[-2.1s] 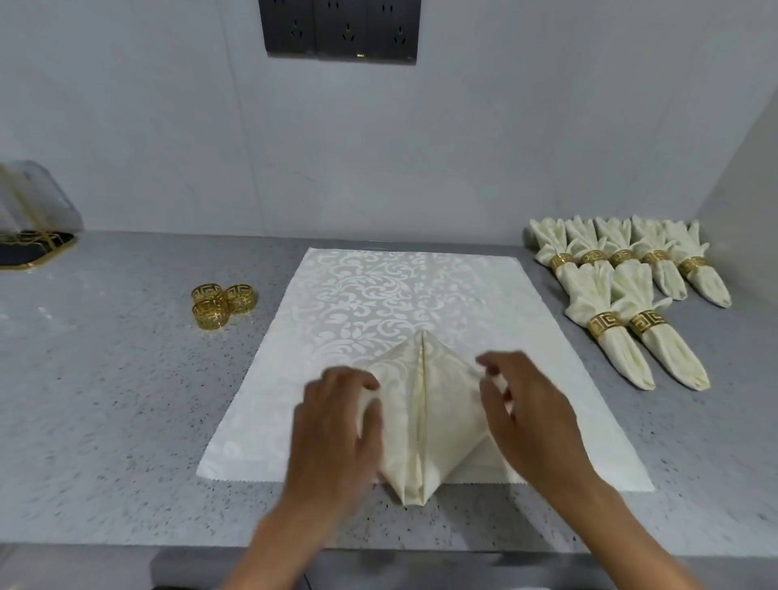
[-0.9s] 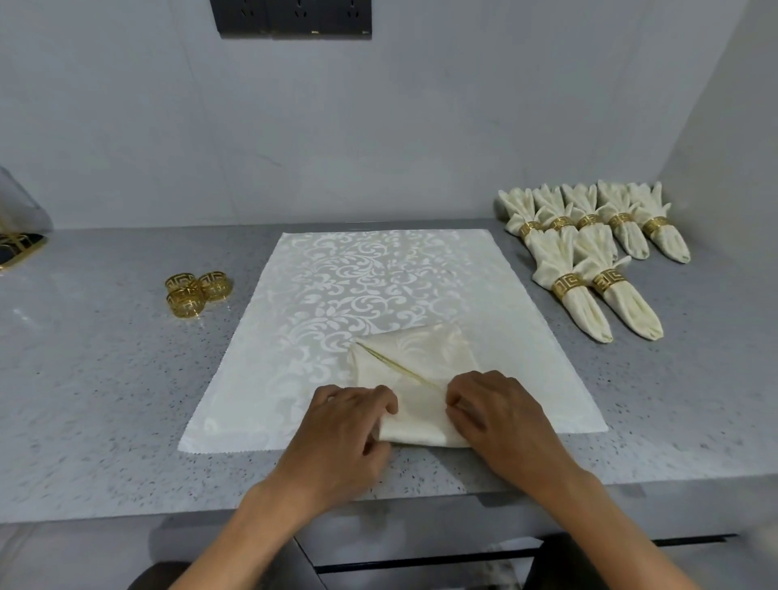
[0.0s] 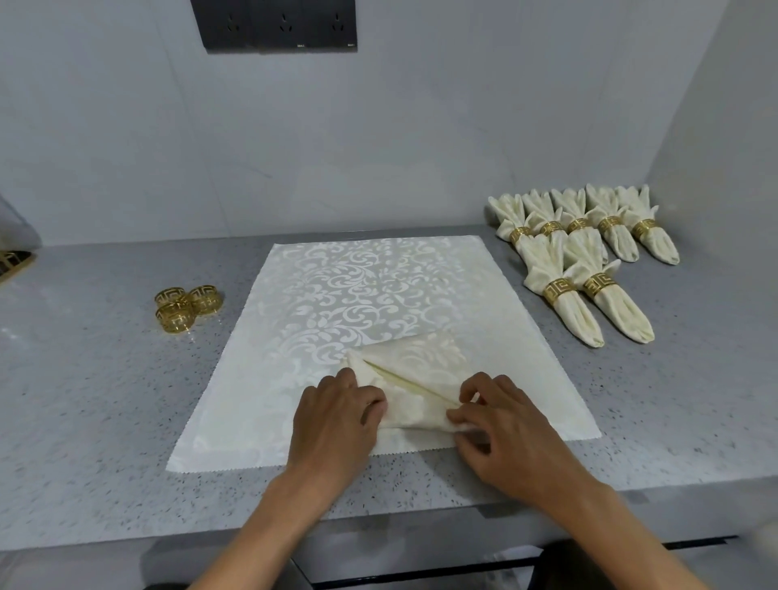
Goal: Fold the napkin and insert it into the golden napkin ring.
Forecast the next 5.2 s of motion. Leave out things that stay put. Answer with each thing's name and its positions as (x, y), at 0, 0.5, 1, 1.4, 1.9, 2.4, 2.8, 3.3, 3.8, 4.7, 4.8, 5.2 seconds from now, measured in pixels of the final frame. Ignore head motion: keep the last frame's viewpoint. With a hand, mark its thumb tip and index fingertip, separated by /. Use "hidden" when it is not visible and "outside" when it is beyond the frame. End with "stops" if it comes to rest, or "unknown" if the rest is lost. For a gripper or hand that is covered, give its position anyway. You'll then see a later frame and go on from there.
cream cloth napkin: (410, 384) (409, 383) (435, 396) (414, 418) (406, 410) (397, 407) (404, 403) (402, 401) (439, 429) (427, 419) (428, 420) (446, 398)
left hand: (381, 391)/(384, 405) (378, 396)/(382, 418) (378, 378)/(396, 386) (404, 419)/(397, 383) (388, 413)/(393, 416) (400, 424)/(408, 417) (400, 411)/(414, 409) (393, 403)/(405, 403) (417, 425)/(428, 413) (417, 471)/(418, 420) (398, 452)/(413, 422) (408, 409)/(393, 409)
right hand: (458, 431)/(453, 423) (469, 420)/(456, 417) (362, 438)/(364, 426) (451, 480)/(429, 445) (441, 405)/(439, 413) (414, 386)/(424, 379) (348, 493)/(359, 474) (329, 514)/(369, 481) (514, 404)/(496, 400) (466, 423)/(449, 411) (470, 428)/(455, 413) (496, 394)/(503, 414)

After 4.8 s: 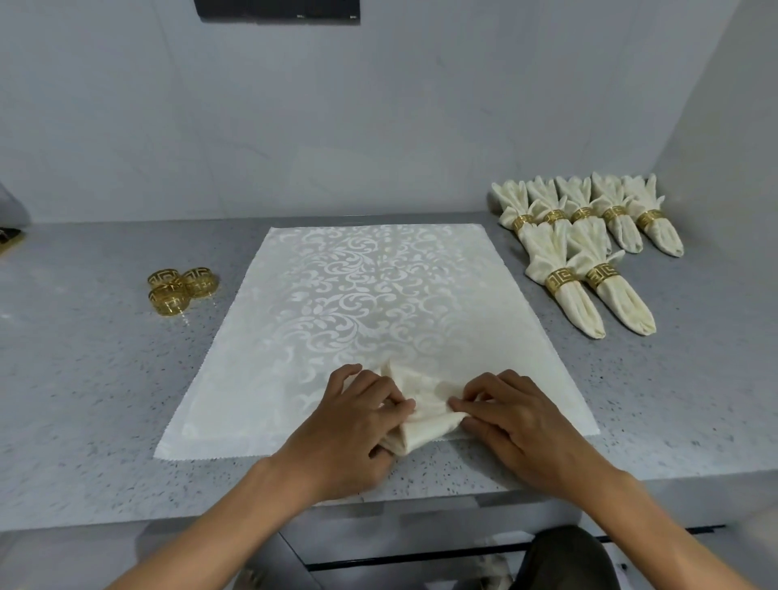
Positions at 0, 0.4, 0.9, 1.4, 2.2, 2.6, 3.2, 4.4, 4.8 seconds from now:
cream cloth napkin: (425, 409) (444, 387) (390, 399) (438, 387) (414, 382) (417, 365) (432, 370) (410, 370) (396, 370)
left hand: (394, 441)/(410, 411) (406, 398)/(390, 397) (397, 377)/(387, 379) (421, 398)/(417, 346) (395, 396)/(394, 390) (389, 358)/(378, 339) (383, 375)/(412, 353) (371, 366)/(382, 329) (172, 309)/(164, 299)
right hand: (468, 417)/(452, 403) (495, 384)/(502, 404) (432, 373)/(421, 335) (469, 371)/(466, 330) (461, 390)/(437, 376) (465, 359)/(463, 357) (485, 359)/(482, 368) (392, 437)/(393, 368) (386, 433)/(390, 367)

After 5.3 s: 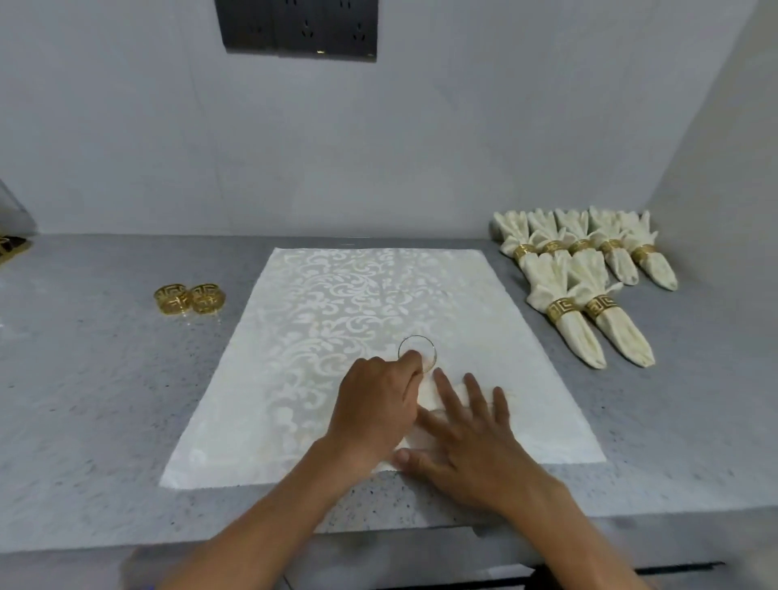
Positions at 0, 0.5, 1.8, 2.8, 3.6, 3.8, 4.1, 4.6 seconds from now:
cream cloth napkin: (427, 395) (428, 411) (458, 392) (450, 379) (436, 408) (442, 404) (474, 409) (452, 413)
golden napkin ring: (417, 353) (418, 363) (534, 386) (477, 379) (471, 407) (470, 410) (457, 407) (434, 408)
left hand: (415, 369)/(411, 377) (414, 385)/(418, 372) (435, 398)/(429, 386) (424, 385)/(427, 379) (427, 409)/(423, 395) (489, 436)/(471, 388) (463, 418)/(463, 393) (429, 408)/(437, 389)
right hand: (396, 454)/(393, 392) (420, 384)/(415, 343) (528, 402)/(512, 368) (476, 382)/(468, 360) (481, 424)/(469, 397) (478, 429)/(471, 400) (487, 417)/(479, 401) (483, 430)/(478, 421)

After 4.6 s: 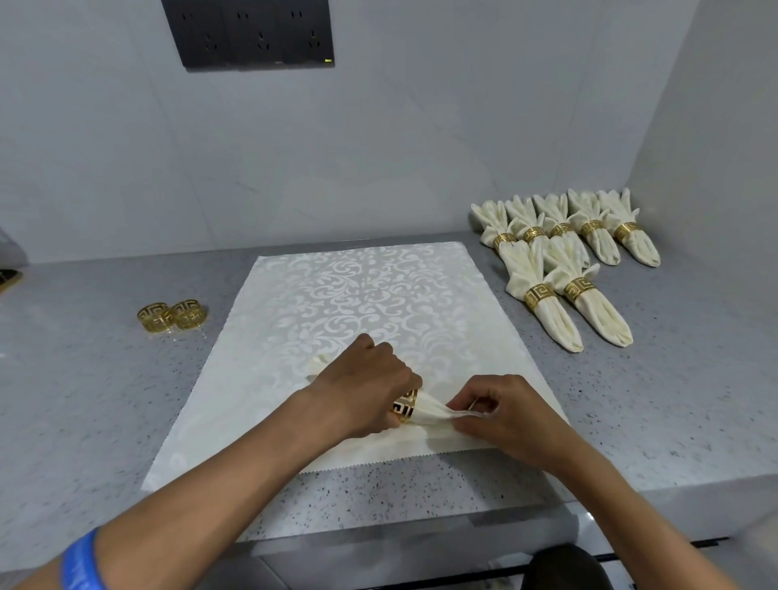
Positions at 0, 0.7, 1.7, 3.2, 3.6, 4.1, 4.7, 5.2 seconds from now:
cream cloth napkin: (423, 408) (406, 400) (402, 383) (505, 297) (642, 243) (615, 266) (573, 278) (573, 278)
golden napkin ring: (405, 404) (406, 390) (405, 374) (512, 318) (647, 259) (615, 282) (609, 283) (609, 283)
cream cloth napkin: (362, 335) (362, 335) (362, 335) (362, 335) (362, 335) (362, 335) (362, 335) (371, 348)
left hand: (401, 404)/(409, 385) (395, 409)/(374, 352) (394, 386)/(402, 376) (417, 381)/(419, 384) (448, 363)/(447, 341) (449, 361)/(448, 339) (359, 448)/(362, 411) (271, 422)/(292, 386)
right hand: (454, 421)/(447, 413) (424, 406)/(424, 363) (418, 389)/(419, 389) (520, 331)/(548, 360) (664, 270)/(669, 289) (623, 291)/(639, 307) (430, 446)/(421, 429) (497, 377)/(481, 375)

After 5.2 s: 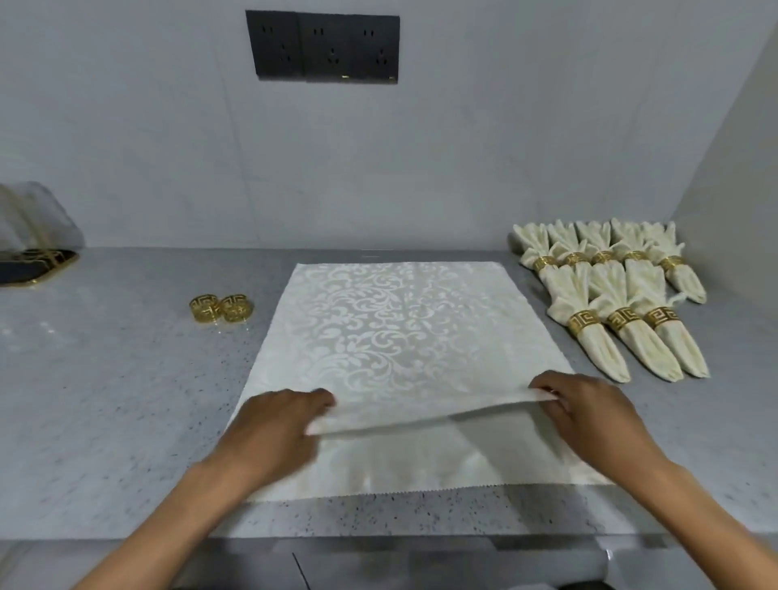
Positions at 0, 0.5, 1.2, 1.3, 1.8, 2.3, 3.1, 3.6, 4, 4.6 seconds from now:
cream cloth napkin: (411, 359) (421, 425) (405, 302) (404, 322) (421, 410) (411, 403) (400, 401) stops
left hand: (320, 421)/(341, 388) (287, 347)/(268, 351) (257, 366)/(271, 354) (262, 402)/(271, 402) (266, 419)/(268, 426) (261, 423)/(274, 418) (246, 385)/(243, 403) (334, 415)/(334, 375) (341, 453)/(333, 397) (287, 453)/(280, 405)
right hand: (545, 401)/(529, 397) (571, 345)/(571, 348) (621, 355)/(600, 342) (609, 391)/(599, 390) (596, 408)/(593, 406) (596, 429)/(589, 428) (534, 362)/(545, 374) (534, 358)/(542, 372) (416, 405)/(418, 385) (538, 423)/(554, 393)

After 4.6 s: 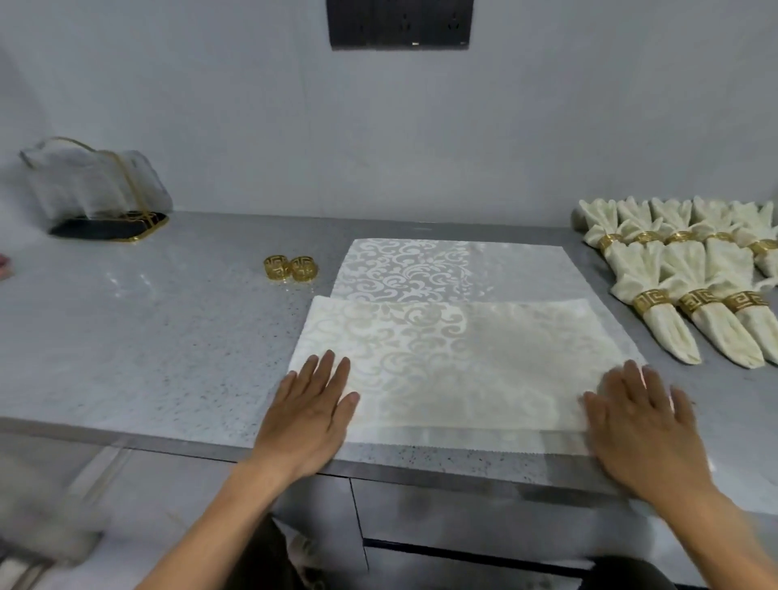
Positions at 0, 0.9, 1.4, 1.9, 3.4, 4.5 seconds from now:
cream cloth napkin: (456, 362) (454, 357) (465, 349) (471, 361) (476, 361) (495, 366)
left hand: (351, 392)/(344, 352) (326, 306)/(331, 302) (430, 384)/(432, 377) (300, 421)/(308, 407) (402, 382)/(403, 343) (428, 394)/(421, 353)
right hand: (594, 389)/(612, 365) (409, 393)/(415, 364) (431, 357)/(439, 342) (445, 386)/(432, 386) (433, 369)/(435, 377) (581, 318)/(593, 313)

